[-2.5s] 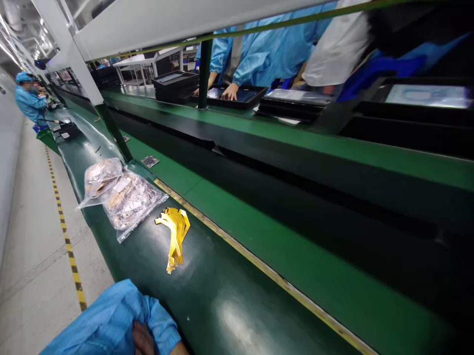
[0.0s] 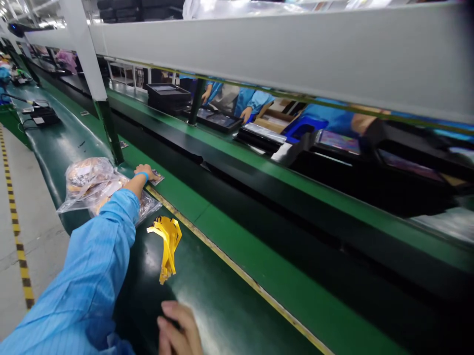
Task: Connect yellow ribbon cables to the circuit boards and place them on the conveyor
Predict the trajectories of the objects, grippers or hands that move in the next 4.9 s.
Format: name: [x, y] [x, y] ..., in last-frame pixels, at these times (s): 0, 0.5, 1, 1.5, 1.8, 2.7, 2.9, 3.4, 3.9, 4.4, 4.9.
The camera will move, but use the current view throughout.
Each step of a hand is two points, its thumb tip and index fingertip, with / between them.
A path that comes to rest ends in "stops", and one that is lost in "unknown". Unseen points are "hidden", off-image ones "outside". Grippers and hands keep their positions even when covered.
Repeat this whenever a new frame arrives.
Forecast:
gray circuit board: [155, 177] [165, 170] [181, 187] [202, 197] [237, 224] [253, 243] [254, 243] [245, 229] [239, 221] [242, 222] [246, 223]
yellow ribbon cable: hidden hidden hidden [199, 243] [252, 282] [283, 301] [286, 302] [283, 296] [276, 284] hidden hidden
left hand: [162, 180]/[149, 170] [159, 165]/[161, 167] [178, 179]/[173, 183] [208, 193]/[198, 193] [243, 220]/[227, 217] [258, 239]/[239, 233] [258, 239]/[240, 235] [250, 227]/[233, 222] [242, 221]/[231, 217] [244, 223]/[232, 219] [252, 226]/[233, 224]
right hand: [172, 330]/[164, 323] [179, 223]/[181, 220] [176, 224]/[177, 226] [216, 226]/[215, 231] [264, 244]/[257, 249] [285, 253]/[276, 260] [287, 254]/[276, 260] [289, 255]/[279, 258] [257, 256]/[251, 258] [268, 258]/[263, 267] [262, 259]/[256, 264]

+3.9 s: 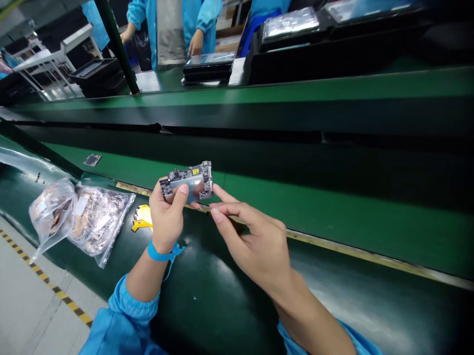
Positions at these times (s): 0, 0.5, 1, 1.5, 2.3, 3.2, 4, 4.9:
gray circuit board: [187, 184] [188, 184] [190, 184] [191, 186] [194, 188] stops
yellow ribbon cable: [241, 231] hidden hidden hidden [229, 204] [255, 246] [244, 215] [247, 232]
left hand: [188, 183]/[182, 182] [188, 185]/[184, 185] [194, 185]/[184, 190] [194, 187]/[189, 190] [195, 184]/[186, 188] [201, 187]/[193, 188] stops
right hand: [216, 210]/[211, 217] [224, 208]/[222, 220] [219, 212]/[215, 221] [218, 212]/[214, 219] [233, 198]/[229, 203] [230, 196]/[230, 197] [230, 190]/[226, 193] [225, 195]/[228, 206]

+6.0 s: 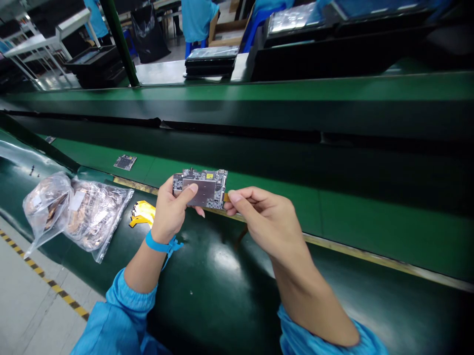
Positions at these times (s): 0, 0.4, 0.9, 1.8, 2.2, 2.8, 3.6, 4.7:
gray circuit board: [200, 188] [200, 190] [200, 190] [200, 190] [198, 189] [202, 191] [196, 188] [223, 174]
yellow ribbon cable: hidden hidden hidden [237, 200] [228, 198] [239, 203] [238, 219] [268, 190]
left hand: [203, 182]/[194, 185] [203, 183]/[194, 185] [204, 183]/[194, 185] [205, 184]/[192, 188] [204, 184]/[193, 187] [206, 185]/[193, 190] [199, 181]/[189, 186] [160, 168]/[159, 164]
right hand: [224, 191]/[224, 203] [223, 192]/[223, 199] [227, 190]/[222, 198] [218, 195]/[220, 201] [226, 189]/[224, 205] [216, 198]/[220, 204] [229, 192]/[227, 203] [275, 165]/[283, 164]

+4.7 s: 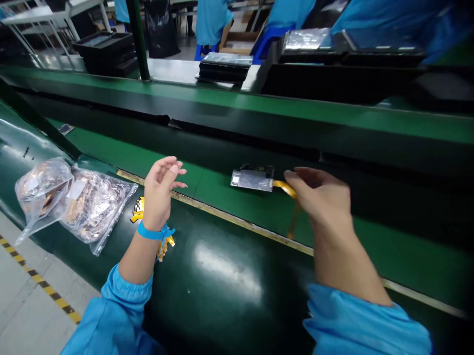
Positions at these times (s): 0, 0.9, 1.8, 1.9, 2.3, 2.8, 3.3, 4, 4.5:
gray circuit board: [253, 178] [296, 198] stops
yellow ribbon cable: [295, 199] [249, 213] stops
gray circuit board: hidden [179, 173] [204, 222] stops
yellow ribbon cable: hidden hidden hidden hidden hidden [182, 207] [226, 210] [232, 224] [246, 206]
left hand: [178, 165]/[176, 161] [142, 157]/[145, 160] [142, 152]/[147, 160] [137, 151]/[142, 159] [131, 152]/[138, 159] [144, 155]/[148, 161] [215, 187]/[211, 198] [214, 187]/[213, 192] [211, 196]/[212, 186]
right hand: [283, 176]/[290, 176] [181, 183]/[189, 169] [184, 220]/[182, 222] [170, 222]/[169, 224] [160, 215]/[164, 218] [180, 208]/[187, 218] [238, 216]/[238, 221] [248, 222]/[245, 227] [249, 212]/[247, 216]

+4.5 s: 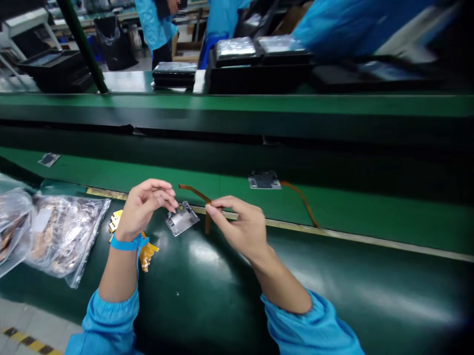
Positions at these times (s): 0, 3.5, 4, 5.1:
yellow ribbon cable: [205, 199] hidden [280, 252] [280, 252]

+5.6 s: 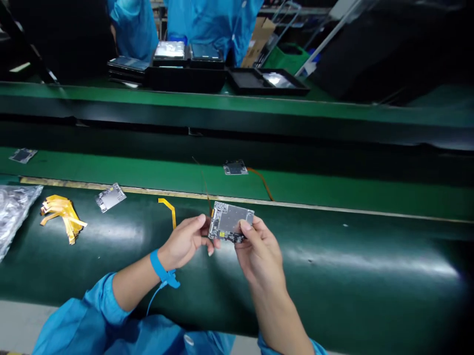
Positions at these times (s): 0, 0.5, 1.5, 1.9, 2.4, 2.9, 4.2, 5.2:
circuit board with attached yellow cable: [231, 222] [213, 228] [182, 258] [168, 254] [179, 262] [187, 257] [365, 240] [216, 178]
left hand: [207, 215]/[220, 230] [199, 224]/[202, 218] [188, 244]/[196, 227] [178, 243]/[190, 233] [191, 256]/[204, 244] [195, 251]/[199, 236] [181, 225]/[174, 220] [108, 216]/[112, 212]
right hand: [240, 219]/[240, 218] [221, 229]/[224, 227] [212, 239]/[210, 245] [237, 248]/[230, 248] [209, 257]/[209, 263] [217, 253]/[219, 263] [352, 234]/[363, 242] unknown

